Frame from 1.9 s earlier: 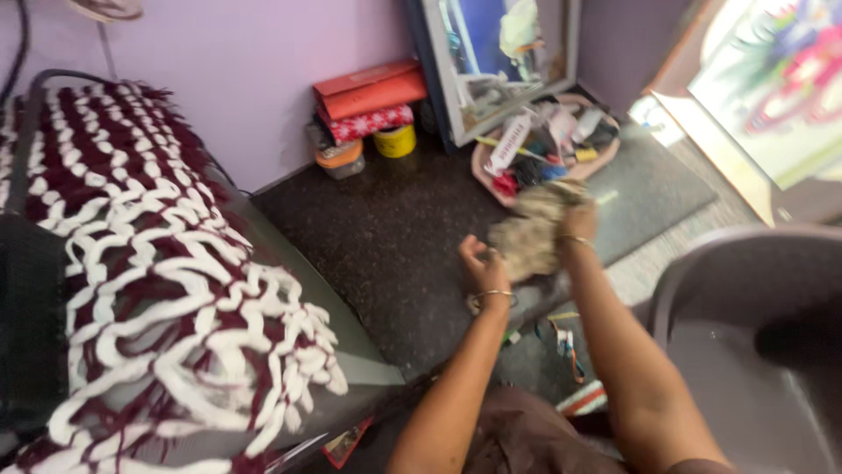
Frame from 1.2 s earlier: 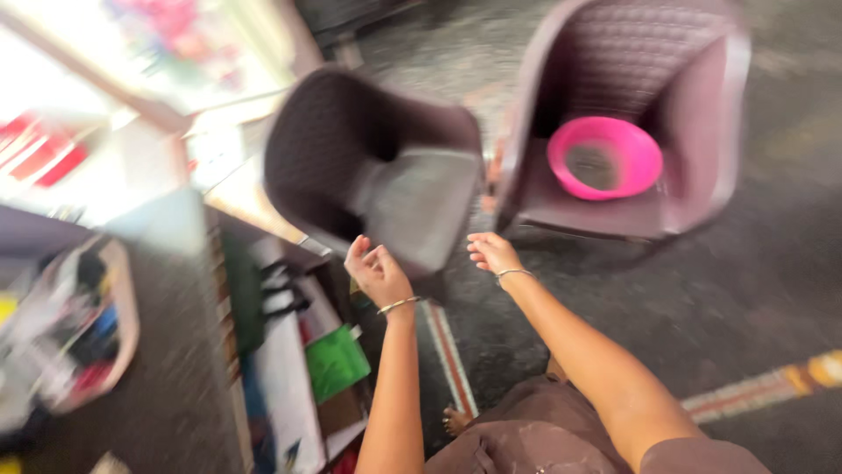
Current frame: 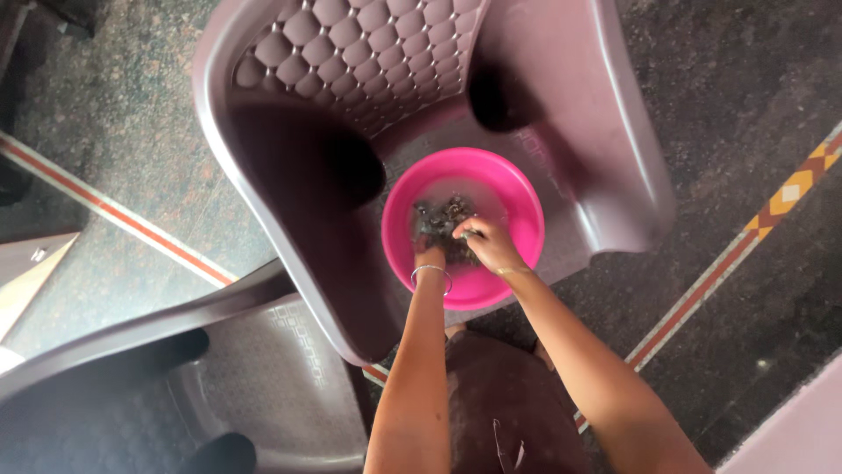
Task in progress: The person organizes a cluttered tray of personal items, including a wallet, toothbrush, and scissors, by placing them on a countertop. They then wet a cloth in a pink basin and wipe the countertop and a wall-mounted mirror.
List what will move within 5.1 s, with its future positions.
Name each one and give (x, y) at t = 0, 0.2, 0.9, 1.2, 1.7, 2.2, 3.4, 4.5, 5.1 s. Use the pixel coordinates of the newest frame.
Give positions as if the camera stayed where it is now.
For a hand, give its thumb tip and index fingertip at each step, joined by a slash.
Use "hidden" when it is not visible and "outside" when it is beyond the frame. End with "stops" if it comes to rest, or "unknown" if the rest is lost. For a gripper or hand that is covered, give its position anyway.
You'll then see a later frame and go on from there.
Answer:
dark wet checked cloth: (445, 226) (458, 231) (433, 227) (435, 235) (441, 263) (445, 253) (459, 270) (463, 269) hidden
left hand: (436, 242)/(428, 230) (433, 245)/(429, 236) (422, 228)/(449, 222) (433, 238)/(433, 233) (427, 256)/(445, 251) (440, 250)/(437, 240) (460, 251)/(474, 263) (477, 263)/(484, 272) (475, 255)/(470, 254)
right hand: (471, 240)/(459, 232) (480, 251)/(467, 243) (460, 277)/(454, 282) (469, 262)/(462, 253) (450, 274)/(446, 251) (465, 256)/(461, 254) (462, 226)/(449, 237) (448, 238)/(430, 233) (447, 237)/(443, 238)

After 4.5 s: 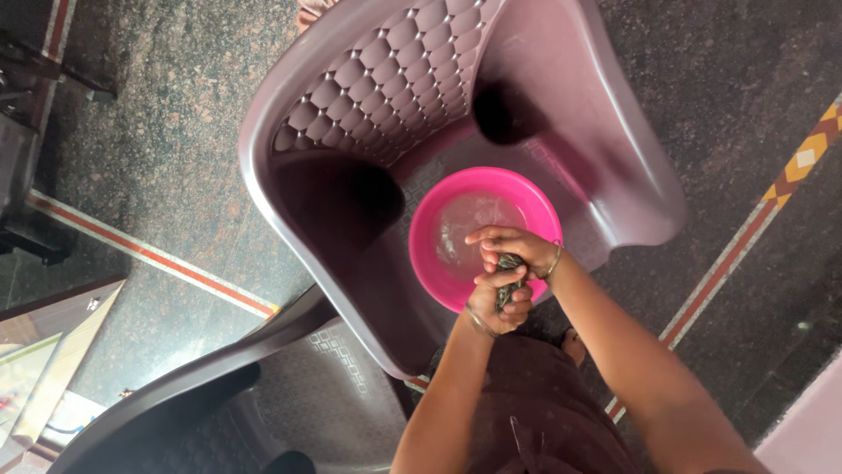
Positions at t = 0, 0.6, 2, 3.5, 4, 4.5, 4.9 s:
dark wet checked cloth: (508, 276) hidden (418, 296) outside outside outside outside
left hand: (518, 268)/(526, 278) (507, 258)/(502, 258) (400, 321)/(400, 314) outside outside outside outside
right hand: (484, 243)/(464, 239) (480, 241)/(476, 243) (437, 277)/(420, 259) outside outside outside outside

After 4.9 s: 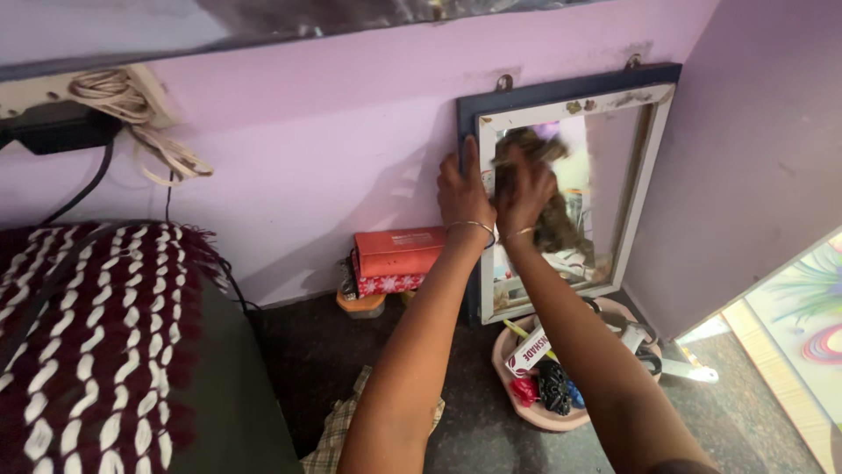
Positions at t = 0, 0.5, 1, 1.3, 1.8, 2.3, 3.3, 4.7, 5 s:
dark wet checked cloth: (539, 191) (586, 226) (531, 193) (519, 202) (606, 202) (553, 283) (602, 217) (586, 178) (585, 252)
white Evenshade box: (530, 350) (530, 350) (530, 350) (530, 350) (530, 350) (509, 382) (485, 448) stops
left hand: (481, 195)/(467, 141) (487, 179)/(481, 140) (483, 176)/(481, 139) (486, 178)/(480, 142) (482, 178)/(476, 140) (485, 175)/(481, 138) (490, 178)/(488, 141) (486, 180)/(488, 142) (484, 184)/(488, 145)
right hand: (517, 178)/(529, 151) (610, 202)/(644, 198) (507, 196)/(520, 170) (513, 207)/(510, 186) (608, 202)/(622, 177) (529, 281)/(571, 265) (616, 194)/(635, 192) (603, 184)/(607, 154) (600, 240)/(626, 241)

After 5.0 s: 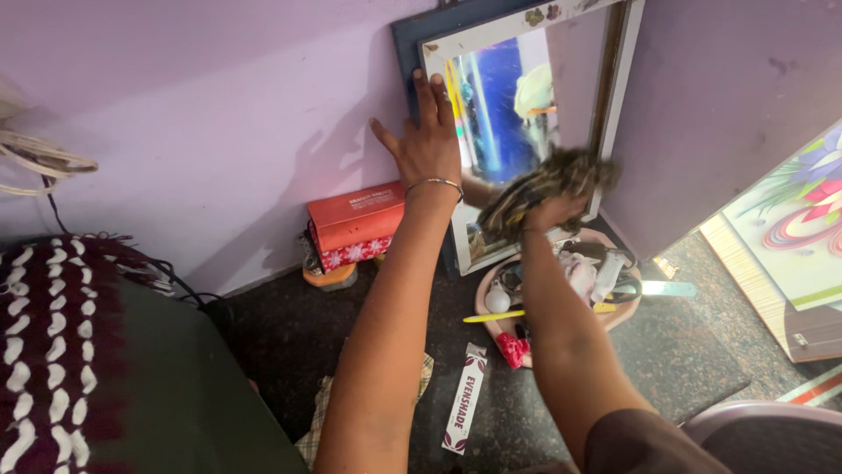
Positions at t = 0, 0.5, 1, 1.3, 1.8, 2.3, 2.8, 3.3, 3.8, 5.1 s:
beige plaid cloth: (322, 406) (322, 406) (322, 406) (322, 406) (322, 406) (322, 406) (322, 406) (322, 406) (322, 406) (471, 213)
dark wet checked cloth: (550, 188) (517, 191) (530, 188) (505, 156) (566, 147) (526, 101) (513, 129) (535, 209) (487, 198) (410, 322)
left hand: (433, 126)/(432, 76) (436, 127)/(434, 78) (435, 127)/(433, 76) (438, 125)/(436, 76) (437, 130)/(438, 78) (441, 134)/(443, 83) (434, 137)/(435, 88) (432, 136)/(437, 89) (423, 154)/(436, 90) (422, 288)/(406, 262)
right hand: (566, 173)/(592, 171) (519, 165)/(537, 157) (539, 167)/(558, 156) (491, 147)/(518, 138) (556, 137)/(593, 125) (533, 93)/(567, 85) (524, 144)/(532, 117) (538, 193)/(575, 206) (467, 194)/(501, 184) (502, 211)/(507, 186)

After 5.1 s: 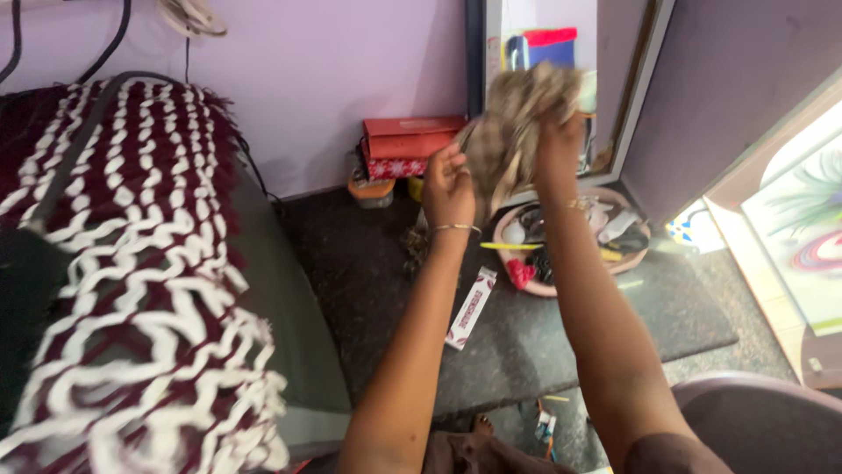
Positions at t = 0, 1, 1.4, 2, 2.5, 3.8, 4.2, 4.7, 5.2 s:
beige plaid cloth: (513, 129) (561, 68) (605, 74) (604, 62) (571, 160) (576, 147) (550, 125) (570, 81) (591, 68)
left hand: (466, 172)/(456, 148) outside outside outside outside outside stops
right hand: (543, 109)/(550, 93) (532, 30)/outside (616, 6)/outside (602, 8)/outside (596, 114)/(618, 100) (541, 153)/(525, 146) (537, 75)/(527, 56) (597, 34)/(612, 8) (593, 15)/outside

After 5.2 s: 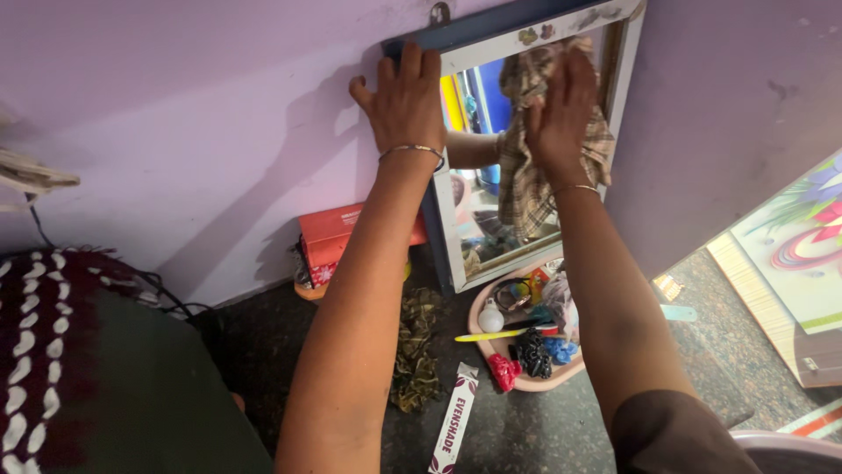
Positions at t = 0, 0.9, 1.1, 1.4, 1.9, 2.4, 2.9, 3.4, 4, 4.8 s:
beige plaid cloth: (546, 138) (517, 228) (523, 218) (487, 188) (505, 152) (544, 200) (474, 265) (456, 188) (520, 174) (525, 237)
right hand: (537, 100)/(560, 58) (550, 206)/(573, 226) (576, 181)/(585, 214) (484, 155)/(509, 137) (503, 100)/(548, 81) (552, 168)/(592, 158) (489, 229)/(525, 236) (470, 179)/(492, 157) (520, 150)/(564, 129) (495, 265)/(474, 266)

